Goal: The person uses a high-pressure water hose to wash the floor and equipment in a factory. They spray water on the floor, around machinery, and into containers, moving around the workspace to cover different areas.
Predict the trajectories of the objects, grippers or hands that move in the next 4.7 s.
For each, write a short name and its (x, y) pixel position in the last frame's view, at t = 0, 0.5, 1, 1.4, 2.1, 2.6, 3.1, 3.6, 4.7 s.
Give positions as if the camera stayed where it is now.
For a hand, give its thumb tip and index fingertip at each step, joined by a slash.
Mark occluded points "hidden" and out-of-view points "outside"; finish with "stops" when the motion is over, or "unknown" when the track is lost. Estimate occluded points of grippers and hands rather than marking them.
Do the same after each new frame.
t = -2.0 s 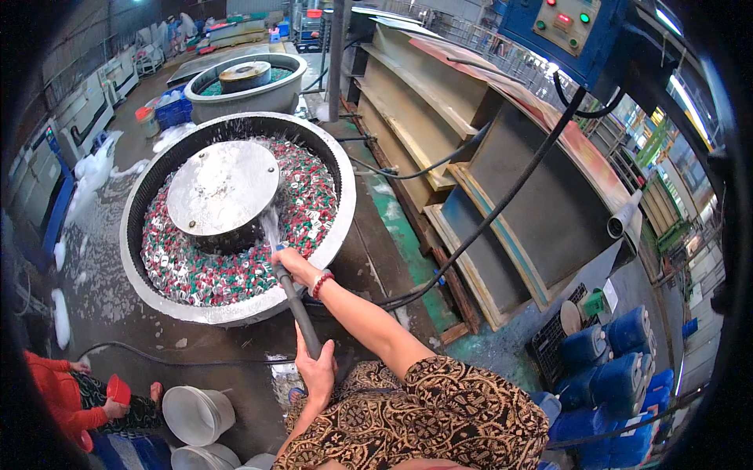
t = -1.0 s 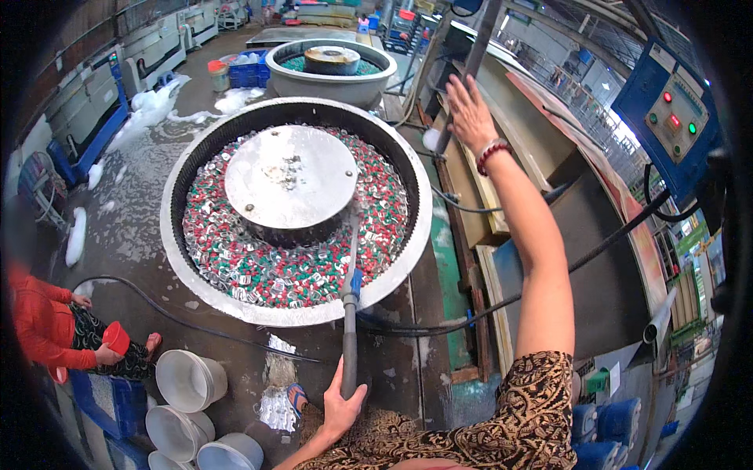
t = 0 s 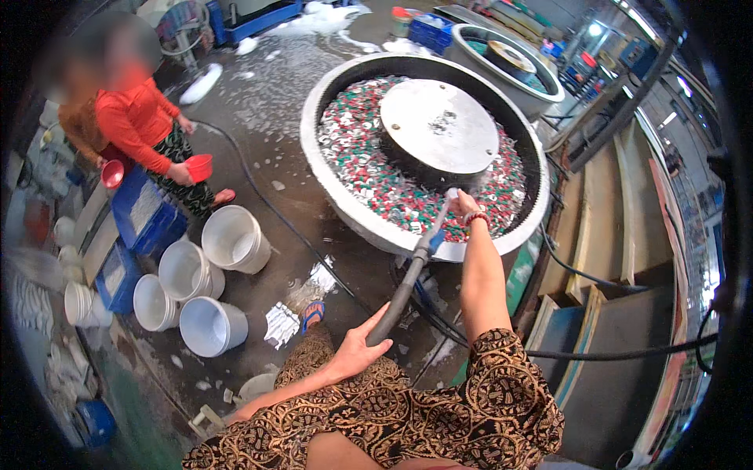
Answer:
dark grey water hose with blue valve nozzle: (394, 310) (385, 295) (401, 275) (433, 268) (382, 275) (332, 234) (286, 191) (269, 190) (354, 245)
left hand: (392, 342)/(388, 303) (386, 323)/(384, 283) (401, 307)/(400, 268) (430, 303)/(430, 262) (384, 303)/(380, 266) (343, 263)/(333, 229) (293, 210)/(294, 187) (268, 214)/(275, 187) (349, 278)/(356, 247)
right hand: (457, 186)/(449, 201) (442, 201)/(450, 202) (507, 237)/(507, 229) (431, 379)/(433, 383) (440, 343)/(439, 343) (431, 372)/(428, 373) (393, 351)/(389, 348) (366, 338)/(364, 336) (382, 390)/(379, 389)

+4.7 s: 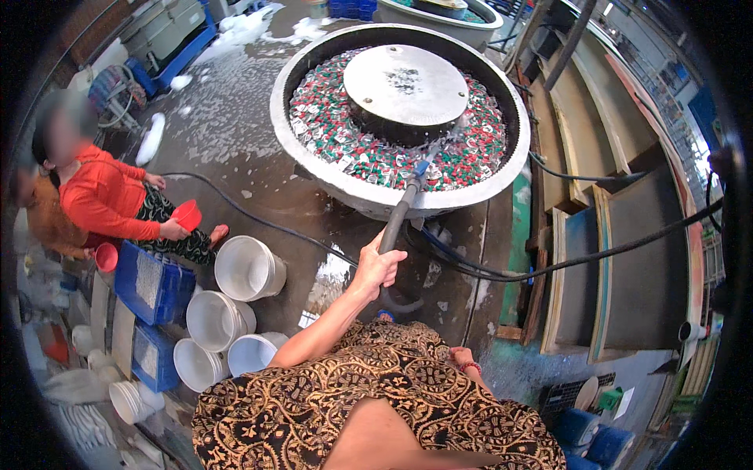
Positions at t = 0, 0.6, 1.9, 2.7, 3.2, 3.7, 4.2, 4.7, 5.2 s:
dark grey water hose with blue valve nozzle: (394, 223) (343, 226) (272, 170) (292, 172) (245, 186) (257, 225) (232, 206) (217, 167) (225, 136)
left hand: (404, 256)/(395, 225) (367, 249)/(347, 224) (247, 180)/(246, 173) (241, 188)/(248, 173) (209, 191)/(209, 187) (247, 216)/(243, 224) (235, 202)/(235, 205) (222, 164)/(221, 165) (227, 140)/(229, 139)
right hand: (451, 350)/(448, 349) (466, 320)/(464, 322) (345, 275)/(346, 255) (361, 293)/(370, 293) (344, 262)/(351, 259) (364, 277)/(373, 276) (335, 246)/(344, 246) (290, 215)/(302, 217) (244, 181)/(257, 187)

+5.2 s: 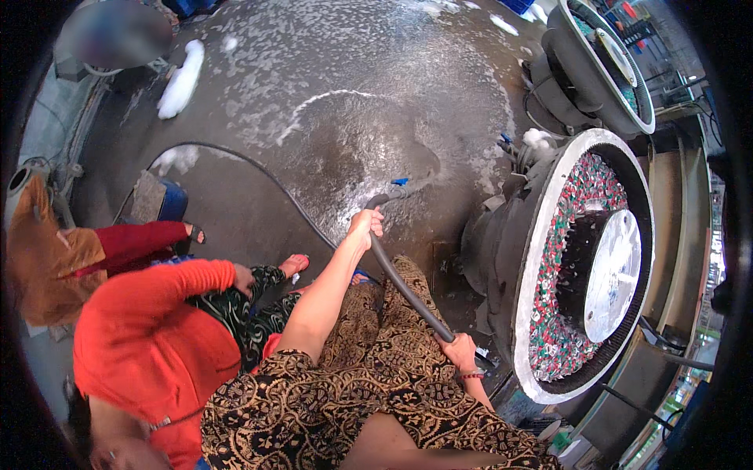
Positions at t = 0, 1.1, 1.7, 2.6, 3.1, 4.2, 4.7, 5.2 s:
dark grey water hose with blue valve nozzle: (373, 204) (415, 87) (405, 77) (368, 64) (385, 30) outside outside outside
left hand: (380, 215)/(379, 208) (418, 84)/(430, 79) (393, 56)/(411, 56) (364, 67)/(358, 73) (375, 38)/(371, 36) outside outside outside
right hand: (435, 338)/(448, 342) (399, 263)/(403, 264) (362, 222)/(367, 225) (344, 172)/(352, 185) (381, 130)/(389, 141) (394, 10)/(400, 11) (436, 22)/(438, 28) (437, 34)/(437, 42)

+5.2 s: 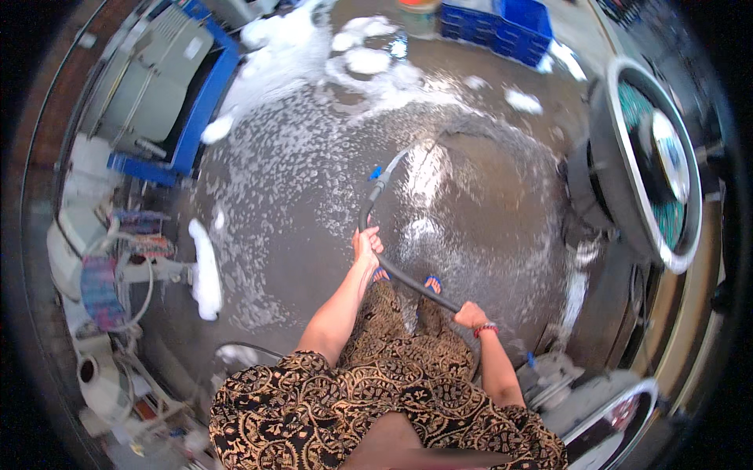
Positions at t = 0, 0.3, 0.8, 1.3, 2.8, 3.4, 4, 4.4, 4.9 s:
dark grey water hose with blue valve nozzle: (365, 216) (327, 214) (271, 175) (274, 312) (213, 365) (199, 325) (188, 283) (183, 245) (218, 163)
left hand: (376, 229)/(369, 219) (337, 222)/(331, 214) (271, 171)/(269, 175) (279, 300)/(279, 301) (222, 355)/(219, 357) (209, 319)/(206, 320) (200, 281)/(199, 281) (195, 249)/(194, 250) (228, 166)/(224, 169)
right hand: (459, 315)/(461, 315) (435, 303)/(445, 305) (402, 201)/(412, 203) (317, 205)/(318, 200) (212, 257)/(215, 254) (223, 238)/(229, 234) (234, 231)/(242, 228) (241, 201)/(248, 198) (297, 145)/(302, 146)

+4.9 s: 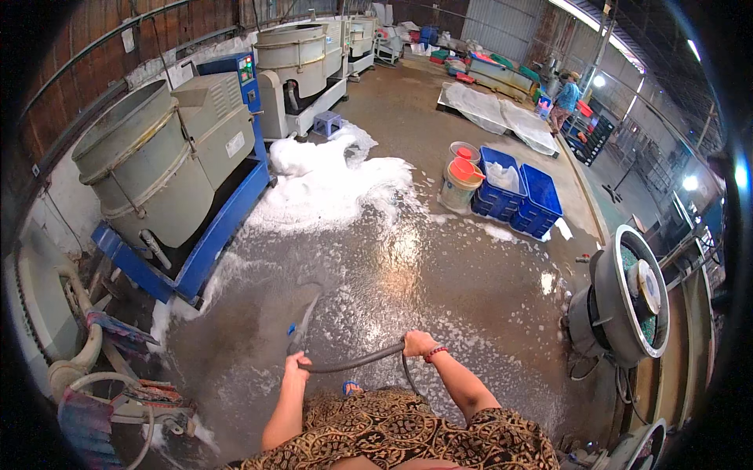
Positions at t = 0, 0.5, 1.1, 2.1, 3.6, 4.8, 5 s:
dark grey water hose with blue valve nozzle: (293, 349) (321, 284) (332, 235) (356, 224) (365, 213) (356, 161) (357, 162)
left hand: (301, 350)/(297, 354) (331, 286)/(329, 286) (343, 237)/(339, 240) (366, 227)/(362, 227) (376, 216)/(374, 217) (370, 164)/(364, 164) (371, 165)/(365, 165)
right hand: (409, 347)/(410, 345) (426, 286)/(420, 282) (469, 158)/(475, 140) (472, 55)/(473, 51) (467, 47)/(470, 52) (490, 236)/(489, 241) (488, 236)/(485, 239)

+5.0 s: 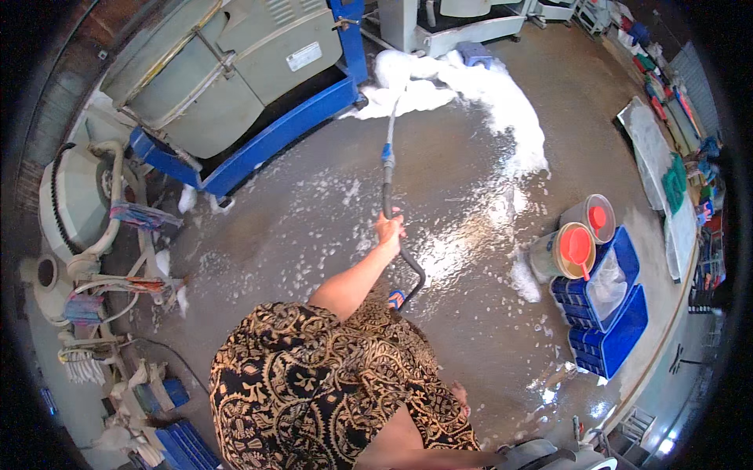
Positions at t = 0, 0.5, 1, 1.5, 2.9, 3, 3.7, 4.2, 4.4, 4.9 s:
dark grey water hose with blue valve nozzle: (386, 201) (386, 183) (418, 163) (428, 129) (445, 139) (445, 144) (428, 145) (380, 120) (377, 128) (379, 130)
left hand: (401, 218)/(395, 210) (399, 200)/(394, 193) (427, 181)/(423, 174) (435, 146)/(433, 140) (453, 162)/(451, 156) (454, 166)/(453, 159) (442, 162)/(439, 159) (392, 124)/(384, 128) (389, 133)/(383, 137) (390, 127)/(377, 139)
right hand: (459, 380)/(459, 374) (441, 360)/(441, 353) (458, 367)/(459, 362) (466, 383)/(464, 380) (531, 388)/(528, 385) (530, 388)/(527, 385) (593, 287)/(589, 288) (551, 164)/(549, 155) (575, 97)/(586, 91) (611, 13)/(618, 13)

